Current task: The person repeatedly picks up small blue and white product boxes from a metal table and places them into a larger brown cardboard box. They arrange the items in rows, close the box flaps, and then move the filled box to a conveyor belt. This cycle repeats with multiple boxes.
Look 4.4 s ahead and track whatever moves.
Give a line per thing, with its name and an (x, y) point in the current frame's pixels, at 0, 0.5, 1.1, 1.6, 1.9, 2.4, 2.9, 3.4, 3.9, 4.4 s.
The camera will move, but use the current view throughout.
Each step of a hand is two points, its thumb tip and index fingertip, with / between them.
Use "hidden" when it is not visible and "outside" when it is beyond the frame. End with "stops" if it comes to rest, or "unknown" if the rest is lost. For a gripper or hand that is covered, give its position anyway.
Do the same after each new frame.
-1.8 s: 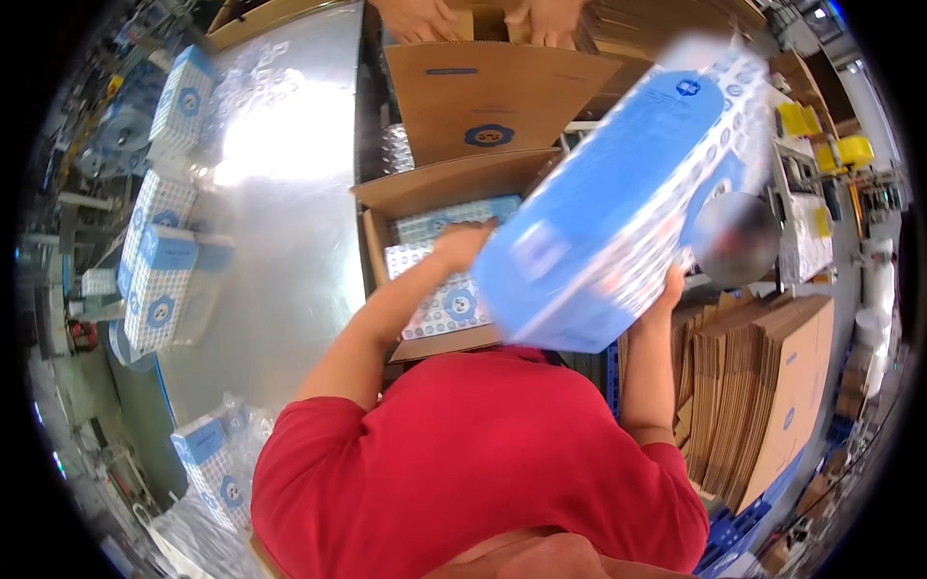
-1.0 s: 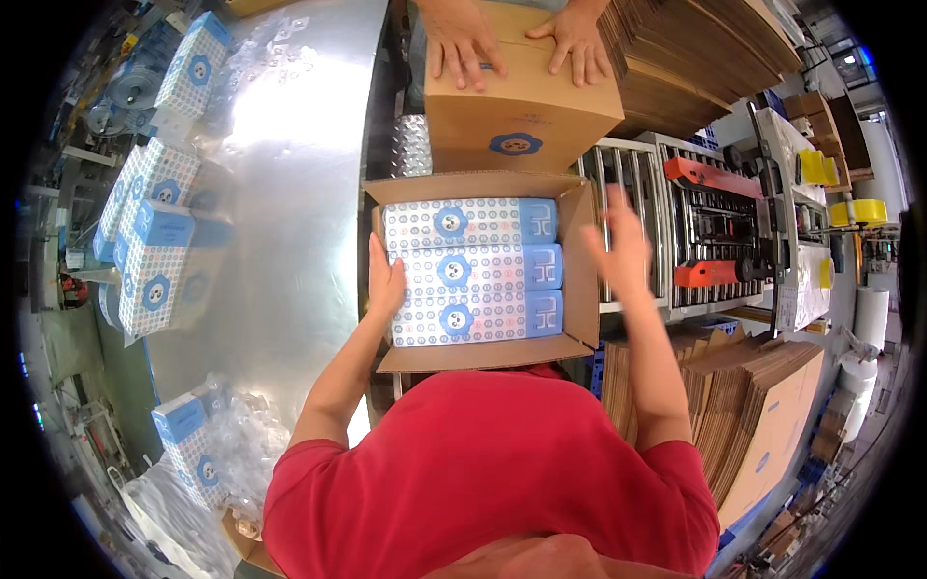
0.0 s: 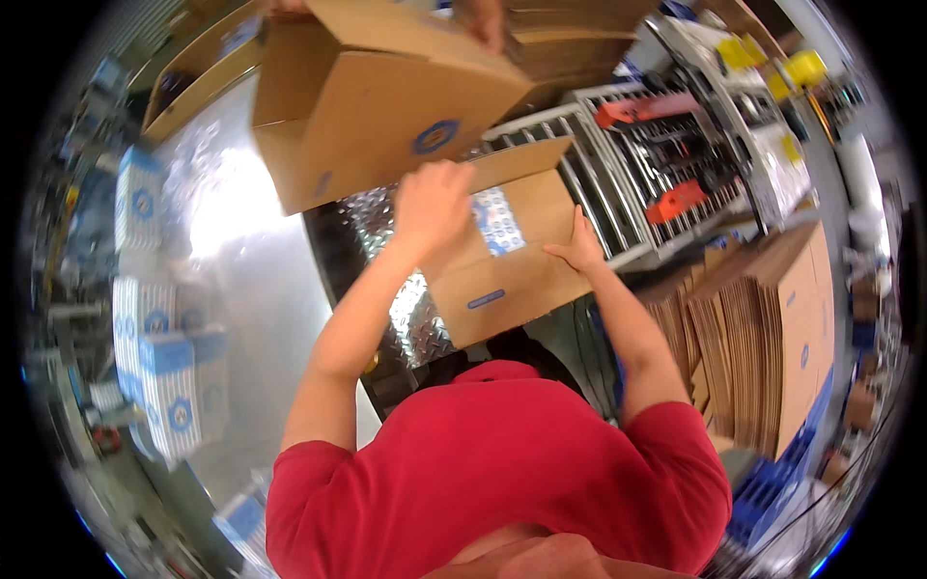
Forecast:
brown cardboard box: (500, 249) (536, 227) (695, 127) (710, 145) (710, 145) hidden hidden hidden hidden hidden
brown cardboard box: (801, 333) (801, 333) (801, 333) (801, 311) (784, 333) (671, 269) (579, 298) (599, 277) (463, 282) (445, 315)
left hand: (457, 206)/(457, 183) (437, 280)/(411, 274) (609, 139)/(581, 126) (521, 270)/(518, 273) (582, 305)/(576, 314) (508, 250)/(517, 232) (402, 305)/(382, 284) (490, 275)/(473, 255) (377, 279)/(363, 262) (337, 290)/(327, 279)
right hand: (545, 250)/(574, 199) (542, 213)/(561, 194) (628, 166)/(639, 143) (766, 320)/(787, 315) (733, 347)/(746, 333) (606, 359)/(641, 342) (548, 270)/(566, 217) (602, 320)/(601, 316) (421, 360)/(422, 341) (467, 327)/(460, 277)

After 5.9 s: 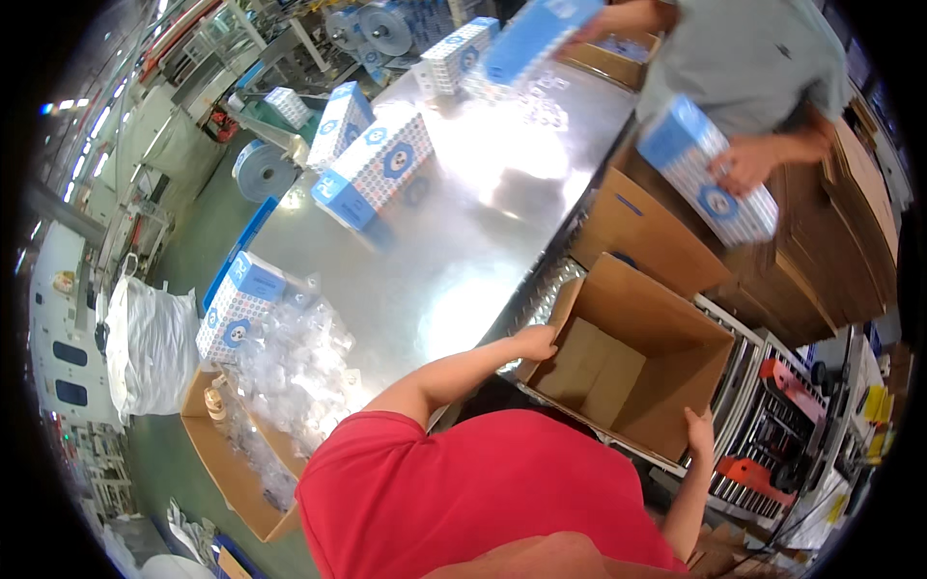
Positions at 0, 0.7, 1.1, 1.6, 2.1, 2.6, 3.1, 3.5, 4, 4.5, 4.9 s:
brown cardboard box: (626, 359) (605, 341) stops
blue and white product pack: (374, 168) (463, 248) (471, 276) (608, 229) (715, 409) (579, 310) (591, 361) (580, 346) stops
blue and white product pack: (340, 124) (340, 124) (369, 170) (423, 226) (592, 370) (566, 377) (562, 378) (562, 378) (562, 378) (562, 378) hidden
blue and white product pack: (287, 106) (287, 106) (287, 106) (287, 106) (287, 106) (287, 106) (287, 106) (344, 126) (377, 154) (725, 314) (735, 397)
blue and white product pack: hidden hidden hidden hidden (330, 96) (330, 96) (320, 108) (338, 119) (344, 197) (493, 173) (582, 384)
left hand: (550, 347)/(546, 339) (415, 173)/(420, 128) (373, 207)/(377, 167) (444, 249)/(461, 205) (565, 381)/(609, 361) (547, 379)/(556, 368) (332, 129)/(308, 123) (343, 175)/(336, 147) (355, 229)/(356, 182) (436, 221)/(431, 169) (577, 404)/(608, 389)
right hand: (685, 409)/(690, 394) (552, 269)/(529, 240) (489, 286)/(452, 255) (639, 331)/(652, 277) (728, 434)/(724, 407) (603, 353)/(613, 307) (571, 365)/(567, 341) (494, 249)/(473, 224) (431, 220)/(402, 213) (753, 354)/(734, 327) (745, 438)/(740, 416)

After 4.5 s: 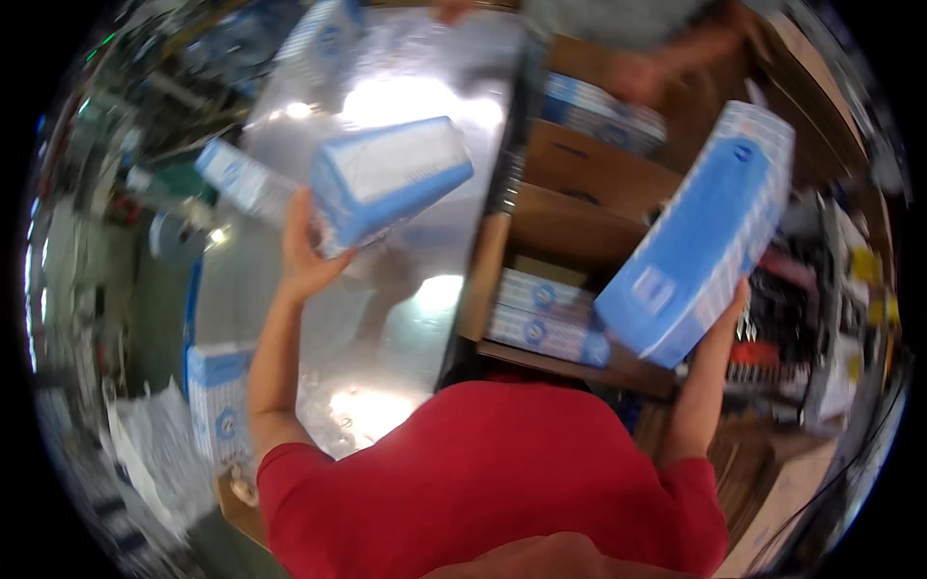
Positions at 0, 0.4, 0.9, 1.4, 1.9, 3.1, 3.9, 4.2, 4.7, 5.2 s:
blue and white product pack: (695, 234) (724, 306) (573, 276) (559, 283) (546, 285) (562, 275) stops
blue and white product pack: (388, 181) (566, 346) (568, 352) (560, 343) stops
clear plastic adhesive hooks: hidden hidden hidden (282, 386) (265, 400) (500, 258) (520, 252) (526, 254) (529, 285) (542, 301)
left hand: (351, 249)/(321, 197) (569, 362)/(594, 333) (570, 332)/(568, 321) (289, 363)/(263, 367) (268, 397)/(261, 391) (470, 261)/(484, 265) (490, 252)/(501, 252) (492, 253)/(505, 253) (520, 290)/(526, 281) (501, 292)/(523, 307)
right hand: (736, 269)/(708, 244) (747, 347)/(735, 321) (579, 282)/(552, 270) (567, 279)/(550, 258) (528, 284)/(518, 274) (543, 255)/(546, 260) (558, 267)/(562, 278) (555, 264)/(553, 278) (578, 281)/(564, 262) (556, 310)/(554, 310)

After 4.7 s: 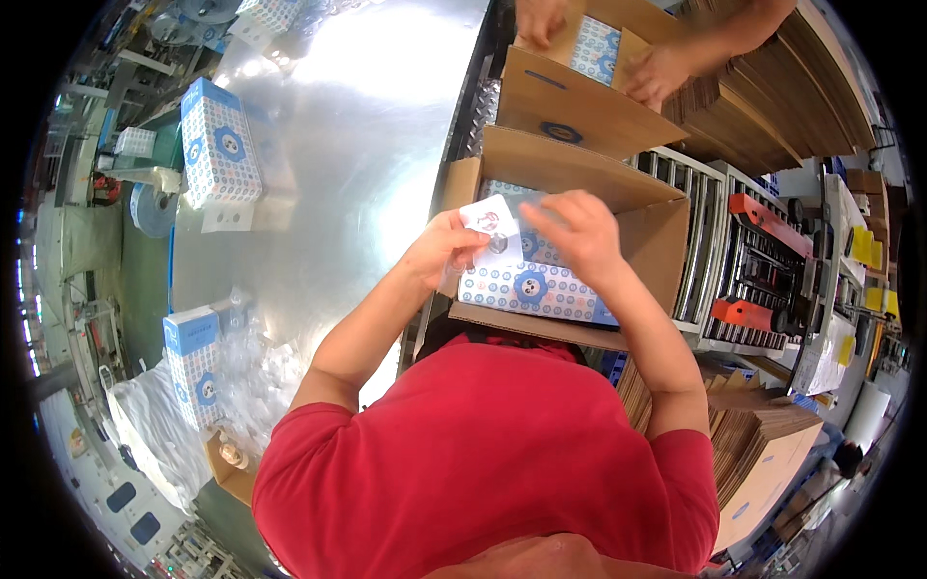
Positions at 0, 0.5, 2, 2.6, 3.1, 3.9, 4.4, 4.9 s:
brown cardboard box: (565, 239) (565, 239) (565, 239) (565, 239) (565, 239) (565, 239) (565, 239) (564, 264)
clear plastic adhesive hooks: (495, 229) (517, 246) hidden hidden hidden hidden hidden hidden
blue and white product pack: (220, 142) (220, 142) (240, 123) (350, 189) (349, 230) (723, 286) (556, 203) (565, 209)
blue and white product pack: (135, 142) (135, 142) (135, 142) (135, 142) (278, 168) (596, 241) (552, 257) (555, 255)
left hand: (485, 234)/(493, 224) (469, 236)/(493, 253) (264, 172)/(240, 147) (291, 126)/(280, 90) (266, 221)/(262, 203) (563, 251)/(605, 199) (538, 258)/(555, 234) (482, 200)/(467, 181)
right hand: (552, 225)/(535, 204) (531, 257)/(529, 256) (482, 204)/(487, 207) (403, 188)/(362, 146) (381, 220)/(338, 190) (737, 328)/(723, 296) (612, 259)/(612, 203) (678, 262)/(712, 244)

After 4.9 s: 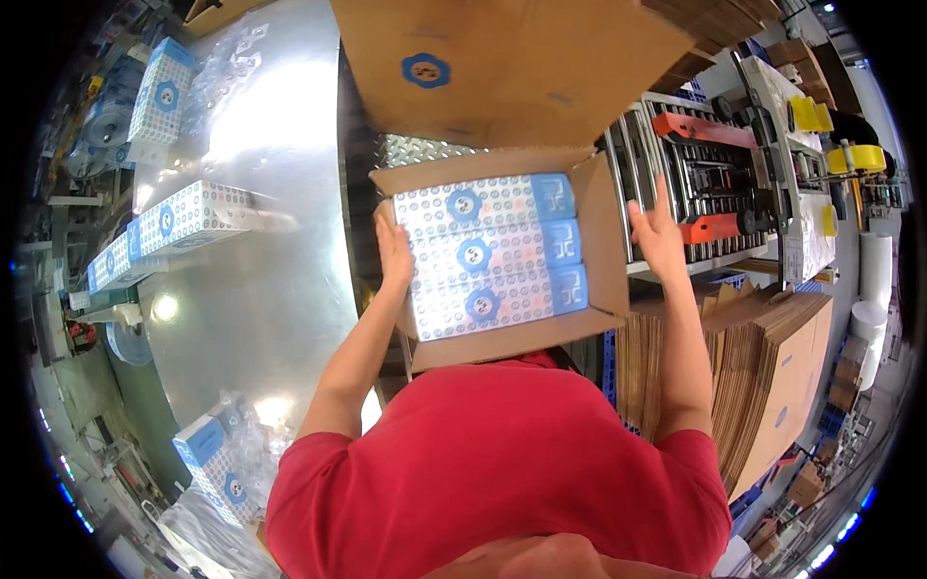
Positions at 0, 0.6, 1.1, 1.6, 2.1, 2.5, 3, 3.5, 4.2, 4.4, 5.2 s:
brown cardboard box: (500, 258) (530, 250) (536, 243) (634, 198) (742, 175) (755, 191) (755, 191) hidden hidden hidden hidden
brown cardboard box: (782, 394) (782, 394) (782, 394) (782, 394) (782, 394) (782, 394) (726, 387) (712, 274) (686, 368) (562, 399) (527, 289)
left hand: (399, 228)/(381, 215) (486, 295)/(498, 249) (477, 238)/(477, 210) (553, 227)/(530, 212) (682, 152)/(662, 128) (591, 245)/(580, 251) (657, 307)/(650, 319) (430, 248)/(429, 230) (336, 282)/(308, 280) (415, 331)/(389, 318) (393, 251)/(414, 244)
right hand: (605, 215)/(639, 182) (590, 334)/(558, 273) (582, 238)/(626, 221) (638, 168)/(658, 153) (713, 167)/(724, 158) (744, 357)/(761, 354) (651, 411)/(680, 396) (611, 330)/(644, 308) (651, 329)/(653, 315) (514, 375)/(484, 357) (585, 266)/(589, 221)

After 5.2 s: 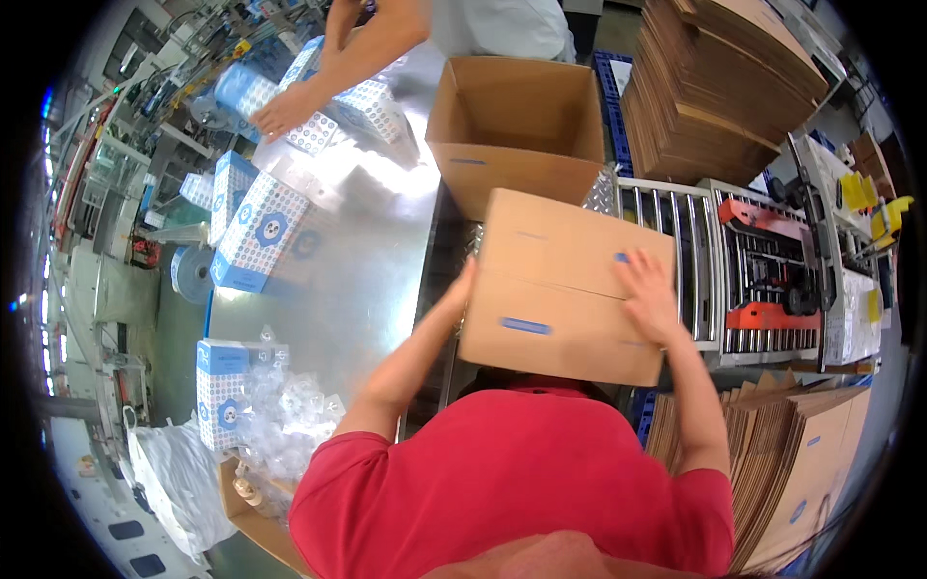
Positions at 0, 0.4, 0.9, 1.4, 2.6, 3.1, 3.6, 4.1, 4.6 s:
brown cardboard box: (568, 287) (600, 266) (605, 280) (500, 229) stops
blue and white product pack: (261, 232) (261, 232) (261, 232) (261, 232) (339, 261) (630, 181) (638, 178) (517, 257) (500, 264)
blue and white product pack: (230, 195) (230, 195) (230, 195) (230, 195) (262, 197) (353, 186) (501, 306) (530, 311) (525, 314)
left hand: (469, 254)/(488, 261) (551, 292)/(551, 246) (499, 280)/(480, 247) (427, 226)/(418, 227) (298, 210)/(291, 172) (329, 240)/(301, 196) (520, 308)/(533, 283) (508, 313)/(515, 291) (289, 155)/(277, 157)
right hand: (627, 300)/(637, 260) (716, 303)/(690, 295) (677, 294)/(678, 269) (614, 269)/(618, 253) (385, 245)/(349, 246) (687, 239)/(665, 223) (692, 282)/(676, 251) (557, 293)/(528, 260) (523, 287)/(514, 271)

